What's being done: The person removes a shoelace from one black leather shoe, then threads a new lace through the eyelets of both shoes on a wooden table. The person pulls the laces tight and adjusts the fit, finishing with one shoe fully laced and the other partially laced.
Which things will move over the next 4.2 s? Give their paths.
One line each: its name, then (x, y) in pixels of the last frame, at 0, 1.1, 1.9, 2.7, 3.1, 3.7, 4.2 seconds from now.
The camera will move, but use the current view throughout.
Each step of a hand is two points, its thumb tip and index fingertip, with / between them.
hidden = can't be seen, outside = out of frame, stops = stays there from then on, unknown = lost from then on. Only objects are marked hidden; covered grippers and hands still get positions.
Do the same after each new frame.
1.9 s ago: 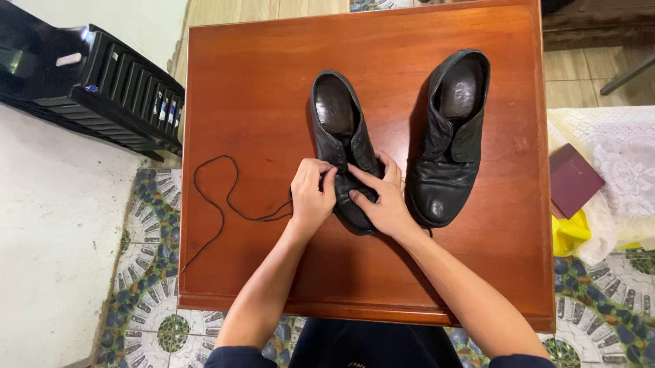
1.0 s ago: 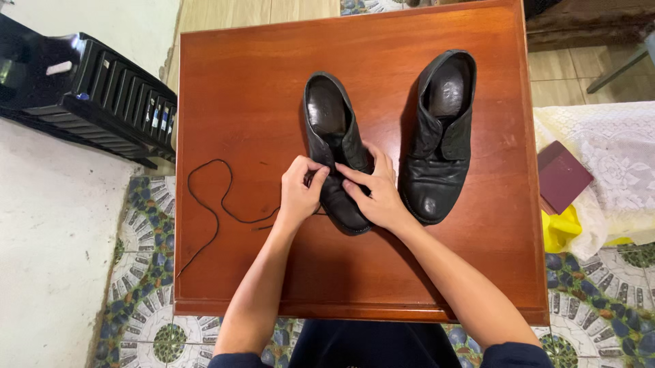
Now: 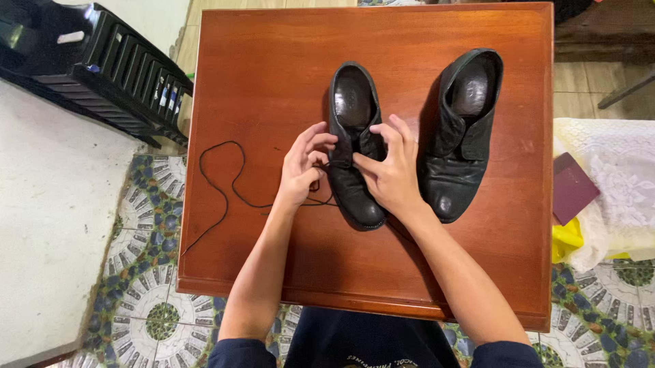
black shoelace: (235, 189) (242, 181) (250, 180) stops
left hand: (317, 174)/(323, 124) (327, 149)/(326, 142) (363, 161)/(362, 155) stops
right hand: (357, 167)/(354, 157) (393, 151)/(393, 144) (378, 163)/(377, 153) (384, 167)/(407, 129) (380, 167)/(397, 138) (377, 168)/(391, 145) (384, 167)/(383, 151)

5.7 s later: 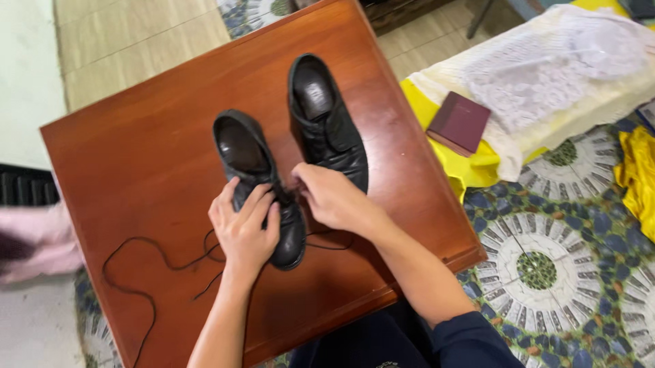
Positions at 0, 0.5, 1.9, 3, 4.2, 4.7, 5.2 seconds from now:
black leather shoe: (260, 186) (258, 190) (262, 191) (264, 193) (267, 195) (268, 196) (272, 195)
left hand: (274, 203)/(270, 194) (269, 201)/(264, 183) (263, 198)/(262, 183) (269, 203)/(271, 198) (273, 197)/(272, 187) (280, 197)/(278, 194) (291, 193)/(286, 182)
right hand: (303, 190)/(298, 181) (300, 201)/(278, 185) (307, 202)/(285, 188) (312, 197)/(301, 194) (311, 192)/(305, 192) (291, 210)/(293, 186) (309, 193)/(304, 179)

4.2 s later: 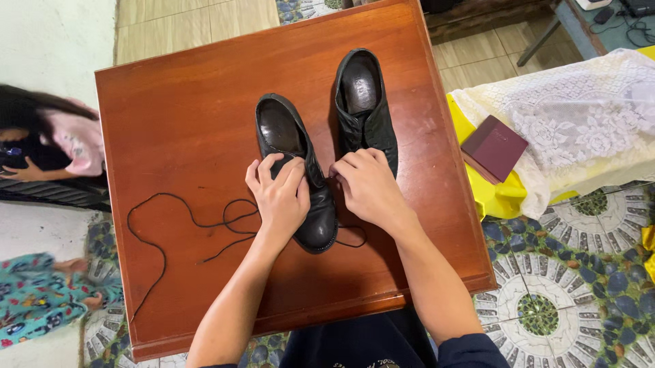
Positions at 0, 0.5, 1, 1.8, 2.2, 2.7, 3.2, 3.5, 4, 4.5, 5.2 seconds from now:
left hand: (301, 176)/(303, 166) (309, 176)/(308, 173) (320, 175)/(318, 163) (317, 165)/(320, 161) (309, 178)/(309, 178) (316, 176)/(311, 174) (297, 184)/(297, 183) (313, 182)/(309, 176) (312, 177)/(316, 174) (269, 175)/(274, 172) (249, 171)/(264, 165)
right hand: (340, 178)/(335, 176) (317, 191)/(324, 168) (336, 179)/(333, 164) (331, 178)/(332, 166) (332, 178)/(331, 164) (329, 185)/(325, 171) (328, 186)/(326, 172) (329, 186)/(326, 172) (327, 186)/(326, 171) (328, 188)/(328, 176) (338, 180)/(335, 178)

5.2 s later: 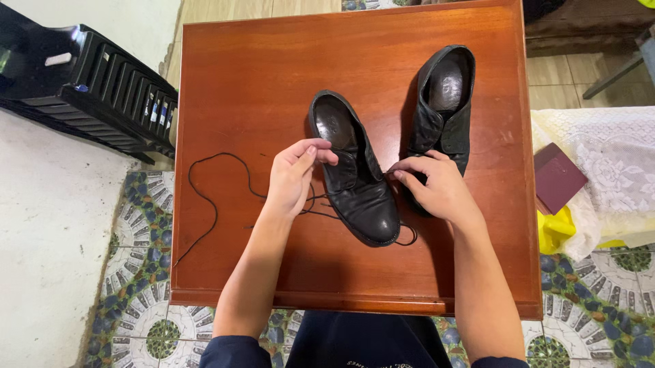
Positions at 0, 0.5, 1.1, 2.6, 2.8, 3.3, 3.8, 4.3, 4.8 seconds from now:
black leather shoe: (354, 170) (353, 169) (351, 169) (337, 161) (334, 166) (326, 158) (310, 161) stops
black shoelace: (251, 190) (250, 188) (248, 190) (260, 177) (263, 179) (374, 161) (364, 163) (313, 179) (304, 193)
left hand: (313, 146)/(328, 144) (312, 141)/(312, 147) (374, 180)/(363, 172) (365, 180)/(361, 161) (363, 184)/(358, 168) (356, 174)/(353, 158) (288, 204)/(276, 193) (281, 214)/(281, 204) (255, 257)/(259, 253)
right hand: (398, 174)/(395, 172) (399, 172)/(396, 169) (400, 164)/(398, 162) (365, 177)/(370, 169) (380, 173)/(373, 174) (495, 124)/(479, 146) (450, 159)/(456, 158) (383, 196)/(386, 188) (438, 198)/(442, 205)

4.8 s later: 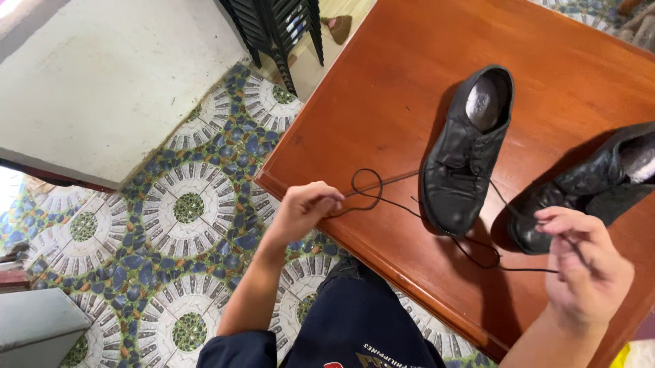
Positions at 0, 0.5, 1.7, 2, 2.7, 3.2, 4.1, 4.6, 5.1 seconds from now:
black leather shoe: (467, 151) (467, 151) (462, 147) (451, 142) (462, 141) (460, 138) (462, 141) (498, 145) (498, 145)
black shoelace: (418, 172) (459, 159) (434, 124) (430, 151) (436, 141) (436, 138) (432, 135) (485, 143) (537, 66)
left hand: (329, 202)/(336, 200) (328, 176)/(339, 164) (434, 144)/(417, 134) (424, 166)/(413, 154) (426, 146)/(412, 143) (431, 106)/(428, 126) (403, 70)/(404, 83) (488, 35)/(489, 44) outside
right hand: (562, 251)/(557, 260) (637, 258)/(648, 202) (436, 172)/(448, 141) (438, 165)/(449, 145) (451, 149)/(461, 142) (439, 152)/(453, 140) (454, 152)/(462, 144) (611, 62)/(588, 53) outside

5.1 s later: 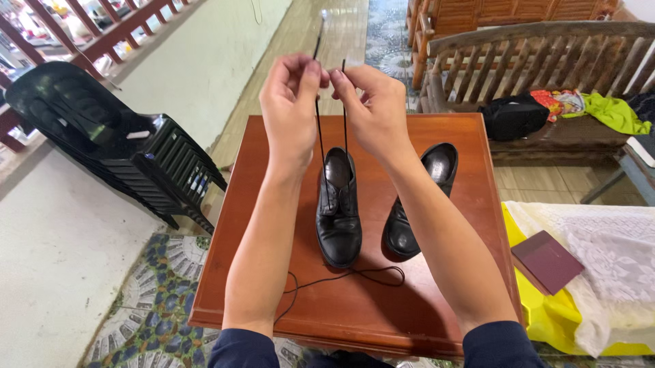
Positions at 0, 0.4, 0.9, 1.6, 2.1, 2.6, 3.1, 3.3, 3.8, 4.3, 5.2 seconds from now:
black shoelace: (323, 164) (329, 181) (282, 201) (312, 195) (342, 214) (339, 202) (330, 193) (331, 186) (313, 215) (262, 240) (267, 246)
left hand: (313, 65)/(315, 63) (265, 110)/(257, 99) (337, 219)/(345, 203) (355, 227)/(358, 212) (307, 219)/(308, 201) (305, 197)/(316, 173) (317, 101)/(319, 100) (322, 85)/(325, 88) (264, 129)/(268, 127) (331, 222)/(322, 217) (332, 215)/(333, 220)
right hand: (336, 73)/(332, 75) (406, 88)/(411, 72) (352, 224)/(361, 216) (375, 225)/(368, 210) (433, 213)/(425, 214) (381, 191)/(361, 158) (349, 97)/(338, 81) (343, 72)/(347, 42) (378, 144)/(399, 107) (336, 224)/(335, 210) (336, 222)/(336, 216)

